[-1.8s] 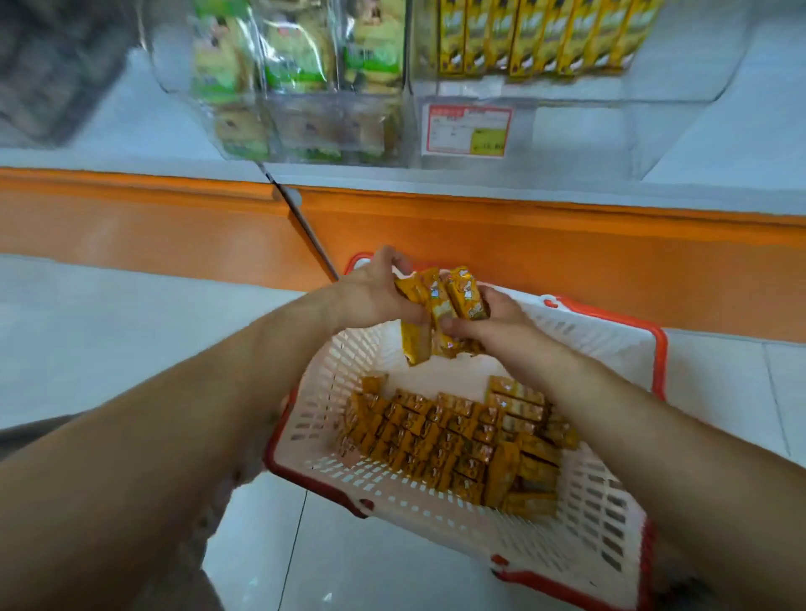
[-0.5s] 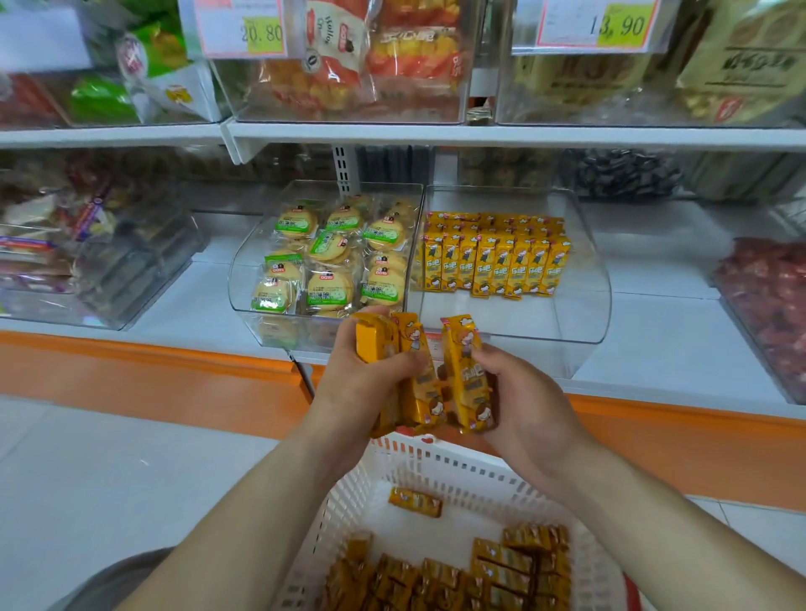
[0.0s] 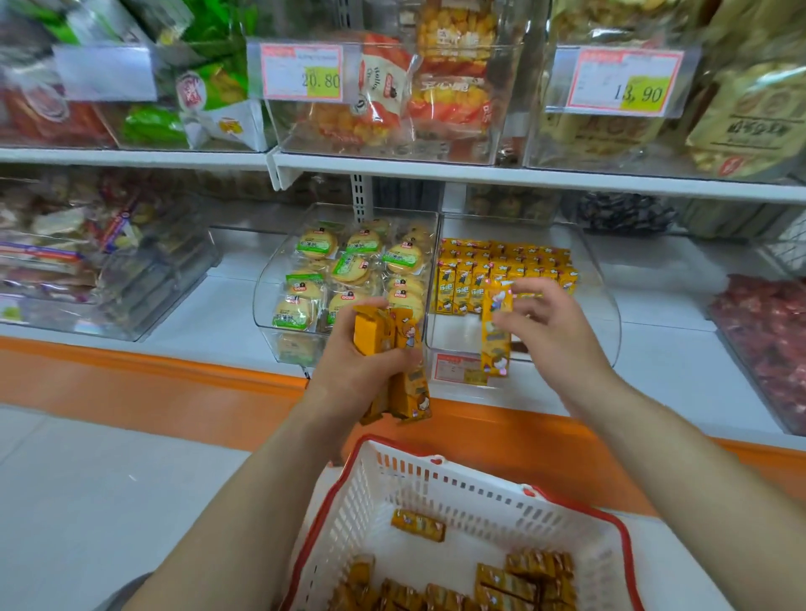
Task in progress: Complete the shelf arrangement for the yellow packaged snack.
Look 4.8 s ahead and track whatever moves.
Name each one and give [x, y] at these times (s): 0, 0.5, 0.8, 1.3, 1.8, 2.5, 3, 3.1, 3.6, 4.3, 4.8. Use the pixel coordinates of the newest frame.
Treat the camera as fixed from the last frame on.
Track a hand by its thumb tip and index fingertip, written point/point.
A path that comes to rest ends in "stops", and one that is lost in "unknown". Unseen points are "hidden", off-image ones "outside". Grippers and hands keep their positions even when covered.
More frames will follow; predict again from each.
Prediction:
yellow snack pack: [496, 328] [446, 293] stops
yellow snack pack: [412, 372] [396, 355] [395, 350] [430, 369] [471, 360] [467, 294] stops
yellow snack pack: [389, 350] [376, 335] [374, 330] [391, 346] [408, 362] [408, 348] [416, 352] [427, 355] [478, 410] [480, 373] [480, 370]
yellow snack pack: [369, 358] [359, 343] [356, 340] [393, 365] [380, 362] [377, 352] [384, 357] [394, 359] [443, 405] [433, 402] [432, 403]
left hand: [422, 358]/[394, 306] [401, 341]/[379, 296] [403, 337]/[378, 294] [445, 350]/[424, 325] [417, 341]/[419, 336] [422, 325]/[409, 324] [423, 329]/[417, 334] [434, 331]/[428, 338] [496, 383]/[485, 386] [478, 378]/[472, 361] [478, 387]/[470, 362]
right hand: [492, 310]/[504, 284] [447, 289]/[456, 270] [450, 287]/[466, 269] [430, 374]/[429, 344] [470, 348]/[478, 311] [465, 285]/[471, 269] [477, 292]/[477, 283] [482, 324]/[471, 313] [466, 348]/[483, 362] [488, 342]/[482, 326] [494, 341]/[485, 334]

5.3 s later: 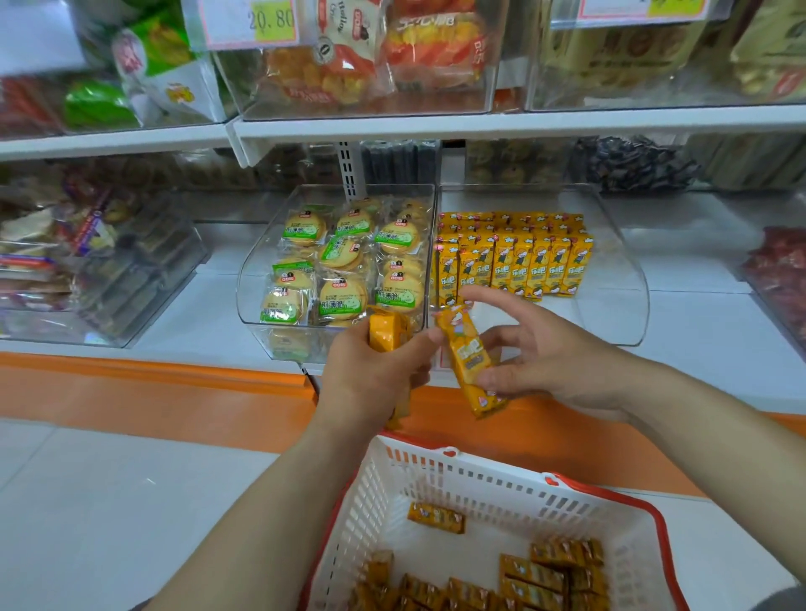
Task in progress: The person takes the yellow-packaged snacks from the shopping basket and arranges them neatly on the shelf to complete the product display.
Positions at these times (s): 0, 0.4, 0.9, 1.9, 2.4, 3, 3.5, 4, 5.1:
yellow snack pack: [470, 359] [497, 272] [484, 279] stops
yellow snack pack: [389, 363] [380, 362] [394, 358] [486, 349] [465, 353] [521, 277] [508, 280] [531, 301] [531, 301]
left hand: [435, 329]/[422, 335] [412, 323]/[408, 329] [424, 321]/[426, 338] [492, 366]/[473, 341] [464, 339]/[445, 320] [450, 332]/[421, 309] [454, 332]/[424, 315] [450, 451]/[442, 440] outside/[439, 584]
right hand: [476, 384]/[457, 293] [497, 280]/[513, 245] [493, 279]/[490, 257] [497, 331]/[487, 315] [479, 331]/[482, 322] [522, 272]/[529, 249] [512, 272]/[524, 250] [493, 412]/[496, 398] outside/[455, 572]

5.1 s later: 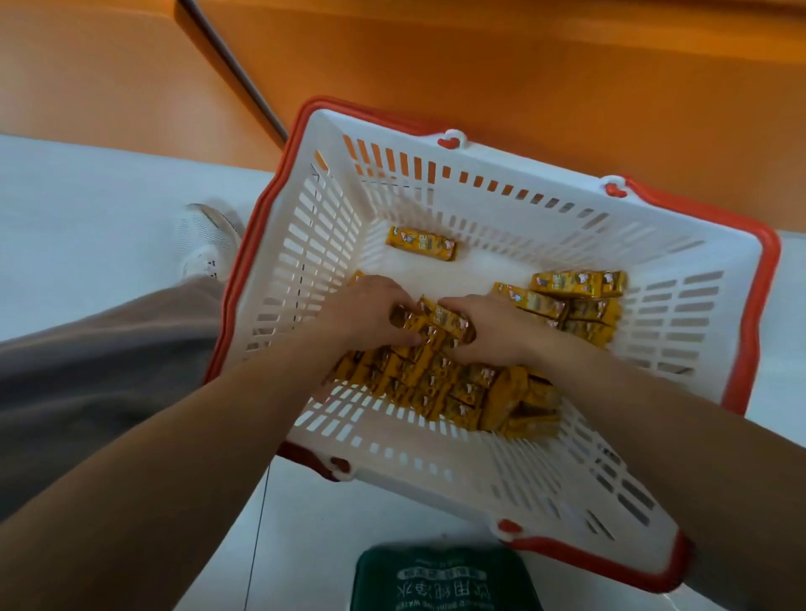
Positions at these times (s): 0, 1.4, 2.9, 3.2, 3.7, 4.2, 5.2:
yellow snack pack: [445, 319] [467, 283] hidden hidden outside hidden hidden
yellow snack pack: hidden hidden [523, 87] hidden hidden outside hidden
yellow snack pack: hidden hidden [378, 215] [417, 140] [514, 80] hidden hidden
left hand: [422, 340]/[417, 307] [419, 273]/[414, 268] unknown
right hand: [443, 350]/[438, 297] [463, 295]/[468, 270] unknown

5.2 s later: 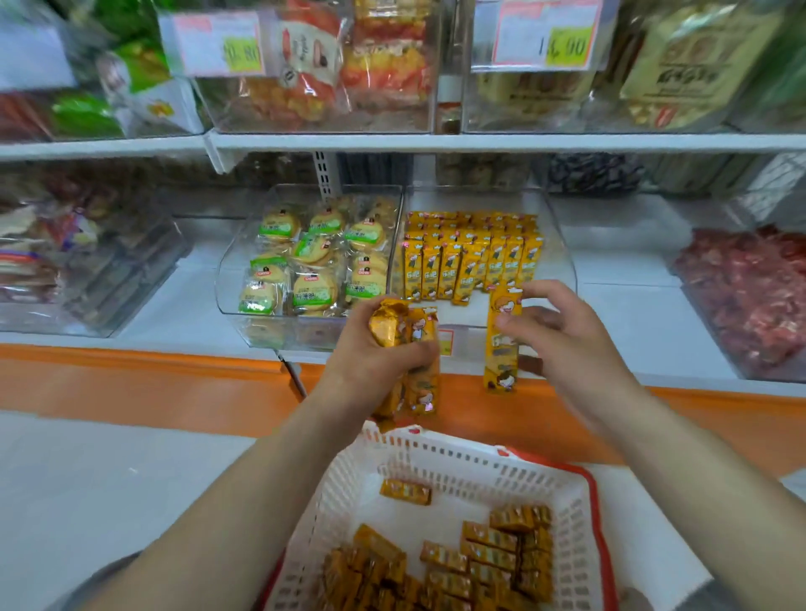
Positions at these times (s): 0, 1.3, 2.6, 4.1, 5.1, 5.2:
yellow snack pack: [502, 339] [482, 275] stops
yellow snack pack: [423, 363] [410, 338] [515, 264] [523, 260] stops
yellow snack pack: [398, 359] [391, 339] [414, 334] [476, 361] [529, 283] [537, 268]
yellow snack pack: [385, 359] [378, 337] [385, 347] [430, 381] [415, 351] [415, 347]
left hand: [438, 347]/[407, 301] [422, 317]/[391, 286] [416, 318]/[417, 310] [471, 346]/[469, 331] [442, 324]/[428, 306] [442, 322]/[435, 306]
right hand: [489, 317]/[505, 293] [465, 291]/[474, 269] [516, 267]/[513, 241] [482, 321]/[467, 306] [523, 292]/[533, 251] [531, 277]/[542, 244]

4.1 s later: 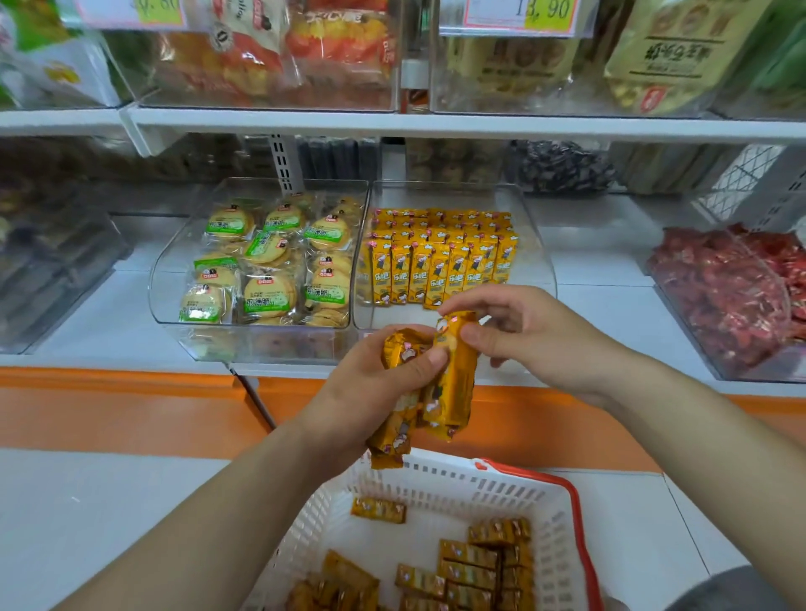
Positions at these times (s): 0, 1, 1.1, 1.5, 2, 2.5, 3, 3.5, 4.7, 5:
yellow snack pack: [451, 373] [505, 282] [513, 266] [498, 265] [503, 269] stops
yellow snack pack: [398, 398] [384, 363] [384, 359] [386, 348] [405, 354] [450, 335] [474, 331] [540, 233] [485, 274] [485, 276]
left hand: [445, 357]/[442, 337] [411, 331]/[396, 310] [412, 328]/[404, 310] [407, 314]/[395, 301] [434, 326]/[403, 318] [467, 354]/[438, 315] [496, 320]/[483, 277] [483, 267]/[480, 225] [472, 270]/[462, 235] [452, 295]/[452, 287]
right hand: [457, 327]/[439, 310] [501, 293]/[512, 247] [508, 276]/[519, 240] [503, 265]/[499, 241] [470, 299]/[473, 287] [488, 321]/[485, 311] [483, 293]/[466, 263] [548, 232]/[564, 210] [481, 264]/[484, 245] [475, 298]/[476, 278]

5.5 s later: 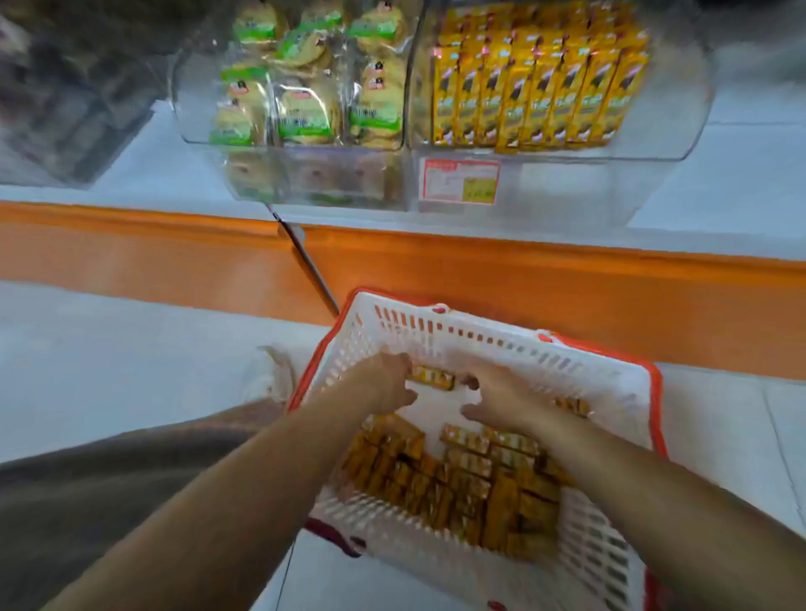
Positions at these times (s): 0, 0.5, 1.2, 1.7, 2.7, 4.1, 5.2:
yellow snack pack: [432, 377] [432, 377] [432, 377] [432, 377] [436, 403] [393, 358] [445, 138]
yellow snack pack: [465, 438] [455, 430] [457, 399] [449, 397] [453, 414] [454, 363] [650, 142]
yellow snack pack: hidden hidden [419, 439] [420, 407] [422, 390] [416, 362] [489, 206]
left hand: [416, 393]/[407, 369] [411, 423]/[406, 406] [420, 454]/[415, 430] [422, 429]/[411, 408] [425, 422]/[415, 397] [431, 339]/[417, 345] [533, 134]/[464, 136]
right hand: [462, 407]/[461, 387] [454, 435]/[455, 422] [449, 411]/[458, 400] [434, 399]/[448, 402] [435, 402]/[437, 404] [429, 343]/[430, 339] [636, 65]/[547, 126]

